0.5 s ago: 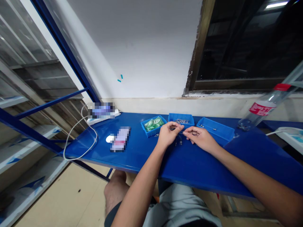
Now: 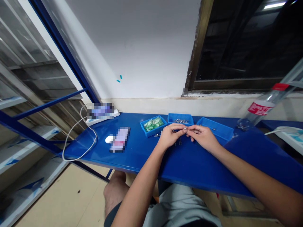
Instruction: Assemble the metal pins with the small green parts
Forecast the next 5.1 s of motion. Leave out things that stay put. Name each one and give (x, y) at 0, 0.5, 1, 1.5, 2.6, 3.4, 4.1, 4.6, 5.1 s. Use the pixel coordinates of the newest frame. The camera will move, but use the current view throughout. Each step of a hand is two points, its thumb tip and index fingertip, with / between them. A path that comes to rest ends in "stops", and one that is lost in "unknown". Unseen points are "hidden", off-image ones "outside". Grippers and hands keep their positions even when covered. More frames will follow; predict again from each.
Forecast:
thin metal pin: (187, 129) (187, 129) (187, 129) (184, 130) (184, 130) (185, 130) (184, 131) (186, 128) (189, 122)
left hand: (187, 131)/(188, 129) (183, 134)/(186, 130) (181, 136)/(184, 137) (186, 128)/(185, 126) (184, 133)/(183, 123) (186, 130)/(185, 125) (186, 129)/(184, 130) (187, 129)/(189, 128) (187, 141)/(189, 137)
right hand: (186, 131)/(186, 131) (189, 124)/(187, 130) (188, 126)/(187, 132) (185, 132)/(185, 129) (187, 130)/(185, 130) (186, 132)/(184, 133) (184, 133)/(182, 132) (187, 131)/(186, 130) (191, 124)/(189, 128)

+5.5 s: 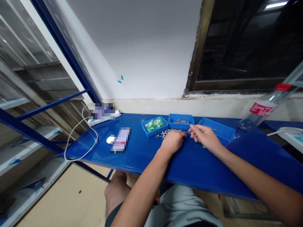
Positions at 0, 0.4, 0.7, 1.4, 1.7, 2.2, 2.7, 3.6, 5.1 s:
thin metal pin: (190, 127) (187, 131) (184, 131) (185, 131) (184, 132) (185, 131) (187, 130) (190, 129) (187, 132)
left hand: (181, 139)/(188, 138) (182, 134)/(186, 134) (182, 131)/(184, 127) (185, 133)/(181, 118) (184, 135)/(180, 117) (186, 129)/(177, 116) (188, 130)/(187, 131) (190, 133)/(192, 130) (179, 137)/(184, 137)
right hand: (191, 125)/(189, 132) (189, 129)/(188, 130) (186, 133)/(186, 132) (186, 134)/(185, 131) (186, 132)/(186, 133) (187, 132)/(185, 136) (186, 133)/(186, 135) (187, 132)/(186, 132) (189, 128)/(187, 134)

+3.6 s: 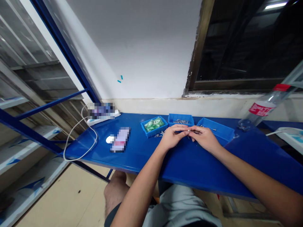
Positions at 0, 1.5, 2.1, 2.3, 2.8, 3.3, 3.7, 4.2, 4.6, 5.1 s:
left hand: (190, 133)/(191, 130) (178, 137)/(183, 137) (181, 131)/(184, 128) (183, 130)/(184, 127) (183, 132)/(185, 130) (191, 134)/(190, 133) (181, 132)/(181, 129) (184, 137)/(184, 133) (183, 131)/(181, 124) (186, 130)/(186, 131)

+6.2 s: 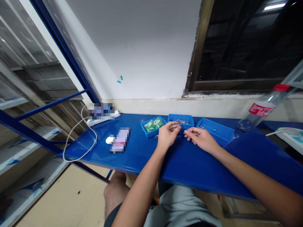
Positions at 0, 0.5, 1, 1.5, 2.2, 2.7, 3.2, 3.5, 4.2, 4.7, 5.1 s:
small green circuit board: hidden hidden hidden hidden hidden hidden hidden (203, 147) (196, 136) (191, 128) (185, 128)
left hand: (182, 128)/(180, 124) (183, 133)/(179, 130) (185, 130)/(179, 124) (184, 128)/(178, 124) (188, 131)/(186, 123) (182, 131)/(182, 121) (184, 128)/(185, 129) (182, 129)/(185, 128) (179, 130)/(182, 129) (191, 135)/(186, 122) (184, 134)/(180, 123)
right hand: (185, 132)/(185, 135) (185, 131)/(185, 132) (185, 132)/(184, 137) (184, 134)/(183, 136) (186, 132)/(186, 133) (187, 129)/(186, 130) (186, 131)/(185, 133) (187, 127)/(186, 131) (201, 147)/(196, 146) (197, 122)/(194, 120) (186, 132)/(186, 124)

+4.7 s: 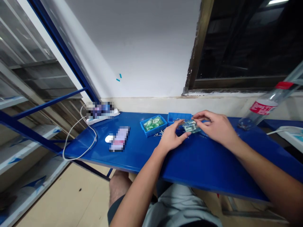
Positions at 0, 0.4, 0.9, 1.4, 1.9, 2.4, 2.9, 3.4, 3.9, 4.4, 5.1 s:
small green circuit board: (190, 127) (184, 127) (186, 124) (182, 124) (187, 125) (184, 124) (188, 124) (181, 125) (184, 126) (181, 127) hidden
left hand: (190, 134)/(186, 120) (184, 133)/(179, 122) (186, 129)/(184, 127) (182, 129)/(181, 121) (189, 129)/(186, 124) (183, 129)/(183, 122) (186, 128)/(184, 124) (183, 130)/(180, 117) (179, 123)/(180, 119) (182, 128)/(182, 125) (163, 121)/(166, 114)
right hand: (196, 121)/(194, 119) (186, 130)/(186, 123) (187, 129)/(189, 125) (187, 129)/(187, 122) (187, 130)/(190, 126) (187, 129)/(189, 123) (187, 128)/(190, 126) (187, 129)/(188, 121) (188, 128)/(189, 126) (188, 127)/(188, 124) (188, 128)/(187, 124)

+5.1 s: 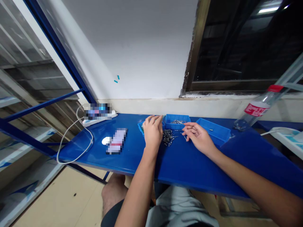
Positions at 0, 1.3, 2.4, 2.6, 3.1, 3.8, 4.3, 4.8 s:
thin metal pin: hidden (176, 134) (182, 130) (180, 129) (183, 130) (184, 131) (180, 131) (181, 131)
left hand: (161, 122)/(164, 116) (163, 122)/(159, 123) (183, 133)/(186, 127) (180, 131)/(178, 117) (182, 132)/(182, 121) (184, 131)/(183, 130) (177, 125)/(177, 125) (179, 129)/(175, 122)
right hand: (186, 129)/(184, 125) (182, 136)/(177, 134) (184, 134)/(181, 131) (183, 132)/(181, 130) (185, 130)/(185, 132) (182, 133)/(183, 134) stops

